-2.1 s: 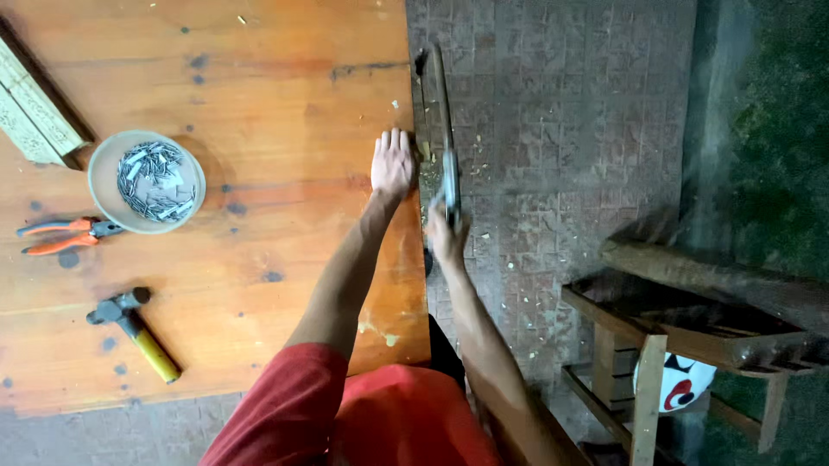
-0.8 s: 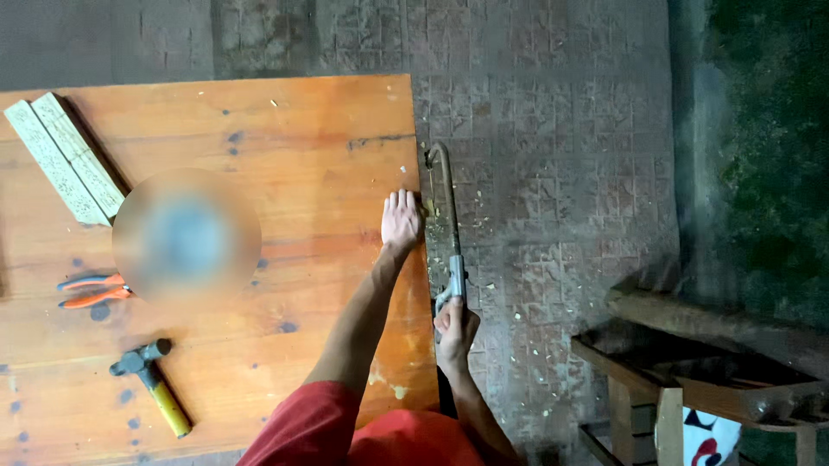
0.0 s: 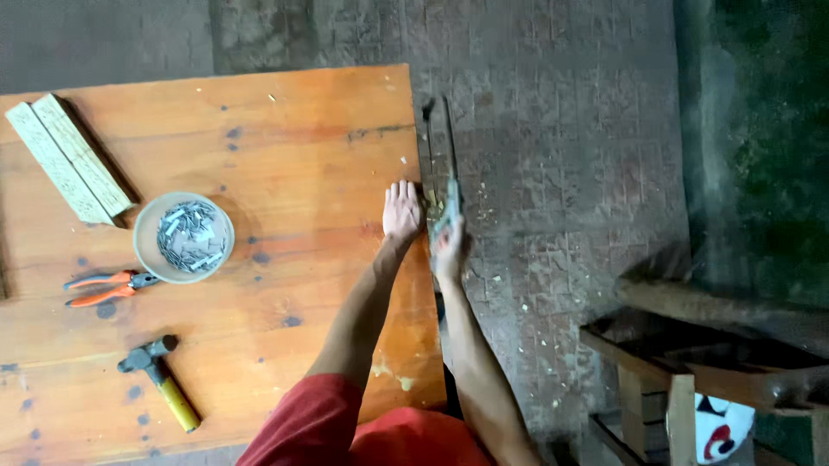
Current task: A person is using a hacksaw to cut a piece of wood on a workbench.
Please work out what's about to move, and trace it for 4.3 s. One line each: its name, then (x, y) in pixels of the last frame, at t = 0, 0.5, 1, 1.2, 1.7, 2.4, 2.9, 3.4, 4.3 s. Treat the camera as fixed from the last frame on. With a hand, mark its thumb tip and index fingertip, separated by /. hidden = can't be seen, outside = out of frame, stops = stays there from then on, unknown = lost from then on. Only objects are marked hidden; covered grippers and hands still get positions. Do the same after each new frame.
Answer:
hacksaw with grey handle: (453, 181) (454, 182) (452, 187) (457, 231) (457, 223) (450, 182) (452, 187) (453, 192) (450, 177)
right hand: (461, 217)/(446, 236) (458, 212)/(439, 239) (458, 217)/(437, 245) (465, 272)/(442, 303) (466, 264)/(443, 291) (455, 208)/(435, 238) (459, 218)/(443, 231) (465, 217)/(445, 253) (461, 200)/(443, 227)

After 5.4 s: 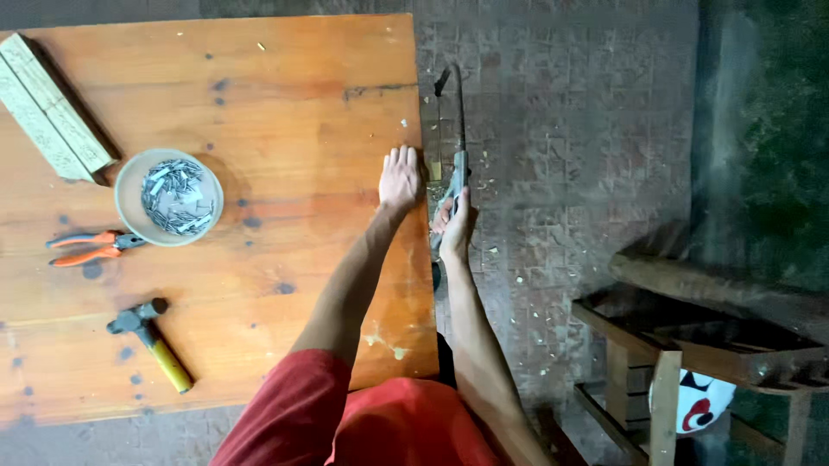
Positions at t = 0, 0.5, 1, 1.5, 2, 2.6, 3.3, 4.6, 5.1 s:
hacksaw with grey handle: (461, 157) (448, 145) (458, 182) (448, 156) (457, 154) (452, 176) (474, 173) (451, 171) (466, 201)
small wood block: (430, 170) (428, 160) (427, 162) (427, 166) (430, 170) (424, 189) (425, 187) (424, 186) (424, 179)
left hand: (418, 170)/(413, 157) (422, 151)/(416, 146) (417, 145)/(414, 146) (424, 159)/(420, 149) (427, 171)/(422, 154) (416, 190)/(408, 183) (417, 189)/(410, 182) (420, 188)/(415, 179) (417, 186)/(412, 175)
right hand: (469, 186)/(446, 218) (453, 182)/(433, 213) (470, 224)/(445, 258) (459, 186)/(442, 219) (467, 184)/(443, 219) (460, 207)/(437, 242) (498, 193)/(477, 229) (465, 205)/(443, 240) (486, 236)/(463, 272)

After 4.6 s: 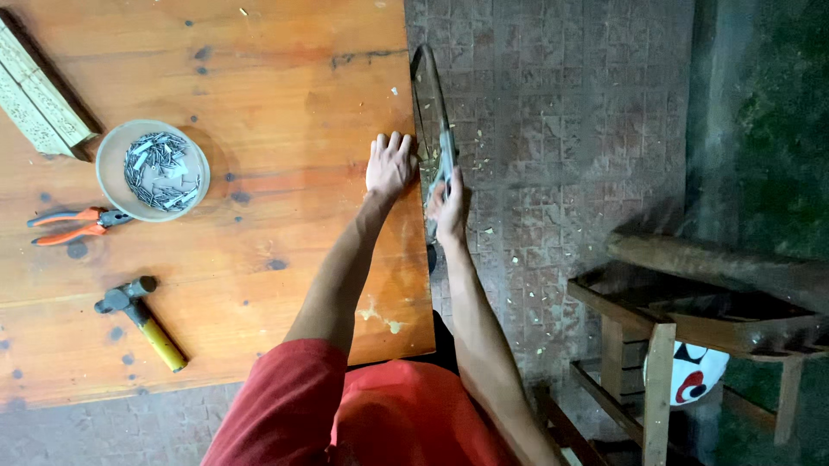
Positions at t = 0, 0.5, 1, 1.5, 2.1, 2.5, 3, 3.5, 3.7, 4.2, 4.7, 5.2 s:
hacksaw with grey handle: (446, 136) (462, 167) (445, 130) (450, 133) (450, 137) (473, 130) (458, 168) (449, 141) (452, 173) (451, 168) (448, 132) (458, 172)
left hand: (414, 160)/(409, 151) (412, 159)/(406, 148) (414, 166)/(408, 156) (417, 165)/(409, 156) (410, 158)/(402, 153) (408, 151)/(399, 145) (407, 148)/(398, 143) (412, 152)/(400, 144) (408, 149)/(398, 139) (410, 151)/(397, 139) (410, 147)/(397, 139) (414, 155)/(404, 145)
right hand: (461, 171)/(439, 208) (483, 202)/(459, 240) (458, 147)/(435, 185) (456, 158)/(433, 195) (459, 165)/(435, 201) (496, 147)/(472, 184) (477, 206)/(450, 243) (462, 164)/(440, 204) (463, 209)/(442, 251) (464, 201)/(439, 238) (466, 157)/(442, 198) (475, 209)/(448, 246)

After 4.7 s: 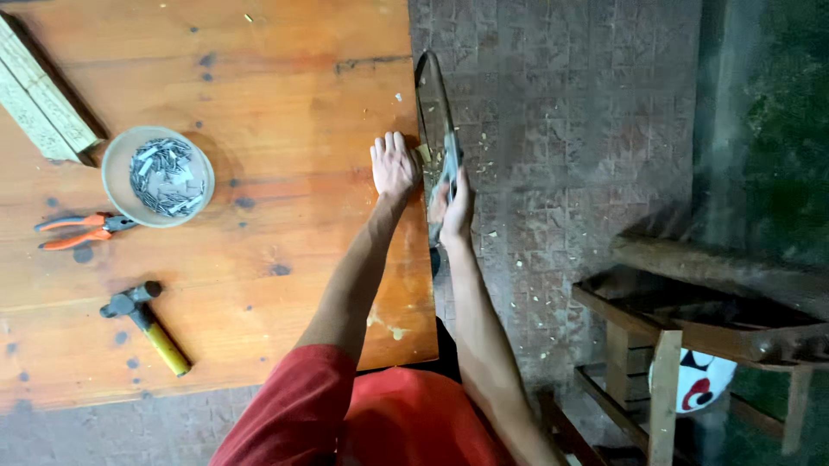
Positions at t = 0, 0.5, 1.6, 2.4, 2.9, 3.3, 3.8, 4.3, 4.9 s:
hacksaw with grey handle: (451, 140) (461, 180) (496, 198) (481, 219) (487, 226) (494, 222) (484, 205) (466, 192) (450, 147)
small wood block: (420, 154) (426, 163) (418, 171) (415, 171) (405, 173) (418, 174) (422, 164) (419, 159) (424, 152)
left hand: (414, 153)/(401, 144) (418, 161)/(407, 151) (408, 154)/(401, 165) (404, 184)/(403, 179) (409, 177)/(400, 191) (405, 195)/(417, 170) (410, 170)/(419, 150) (412, 162)/(417, 141) (423, 166)/(417, 141)
right hand: (469, 165)/(444, 206) (478, 217)/(451, 254) (497, 235)/(490, 271) (476, 270)/(487, 296) (480, 277)/(485, 307) (484, 271)/(481, 291) (470, 260)/(472, 296) (455, 251)/(458, 284) (440, 197)/(441, 231)

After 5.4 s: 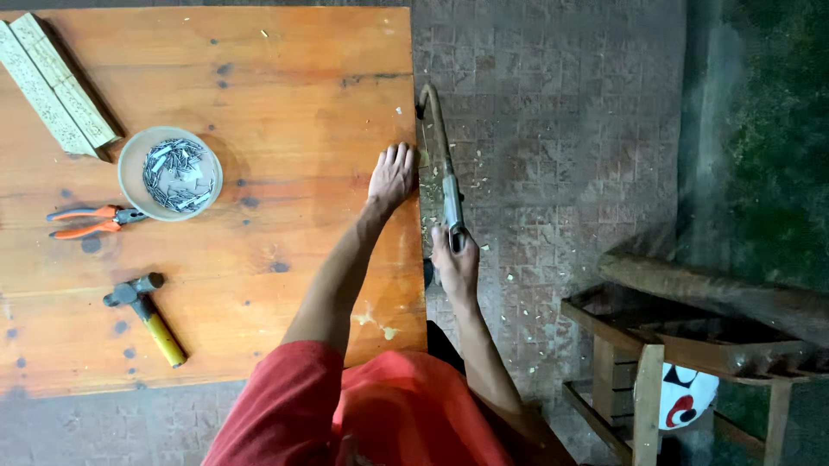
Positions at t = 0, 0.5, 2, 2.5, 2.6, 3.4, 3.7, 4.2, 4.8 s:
hacksaw with grey handle: (449, 179) (447, 174) (451, 154) (435, 105) (438, 105) (443, 129) (443, 136) (444, 135) (438, 109)
right hand: (435, 227)/(436, 248) (438, 221)/(437, 251) (438, 195)/(433, 216) (428, 143)/(426, 155) (431, 143)/(428, 153) (432, 172)/(434, 186) (428, 186)/(433, 207) (430, 184)/(431, 197) (428, 145)/(428, 156)

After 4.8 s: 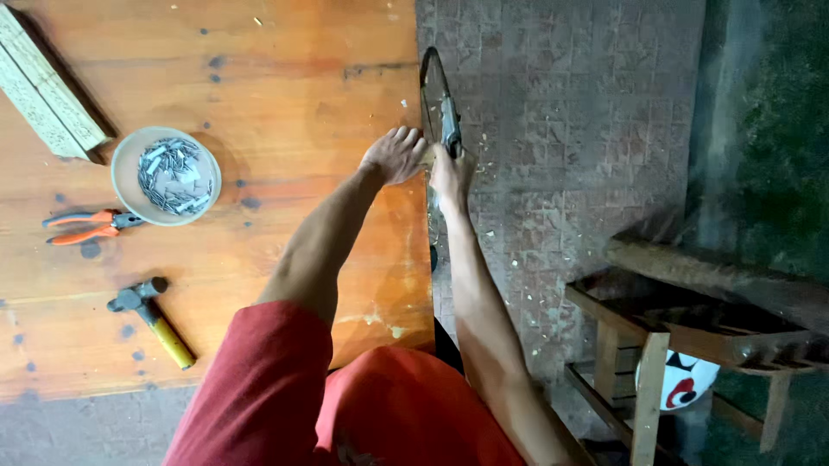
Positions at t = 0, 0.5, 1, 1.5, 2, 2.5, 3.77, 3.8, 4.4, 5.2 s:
hacksaw with grey handle: (447, 109) (443, 113) (459, 151) (445, 107) (458, 142) (444, 133) (454, 152) (455, 152) (484, 153) (459, 185)
small wood block: (427, 154) (427, 156) (428, 155) (430, 155) (429, 155) (431, 166) (423, 175) (422, 174) (427, 167) (425, 162)
left hand: (422, 169)/(418, 147) (421, 171)/(418, 148) (421, 168)/(421, 143) (422, 170)/(423, 147) (422, 173)/(420, 148) (421, 174)/(427, 154) (414, 189)/(412, 165) (413, 188)/(410, 164) (413, 181)/(417, 154) (423, 175)/(411, 152)
right hand: (435, 147)/(435, 158) (439, 152)/(437, 162) (448, 203)/(451, 226) (437, 132)/(437, 146) (447, 182)/(449, 195) (431, 171)/(436, 190) (441, 184)/(446, 205) (442, 183)/(448, 205) (468, 188)/(475, 212) (444, 234)/(448, 260)

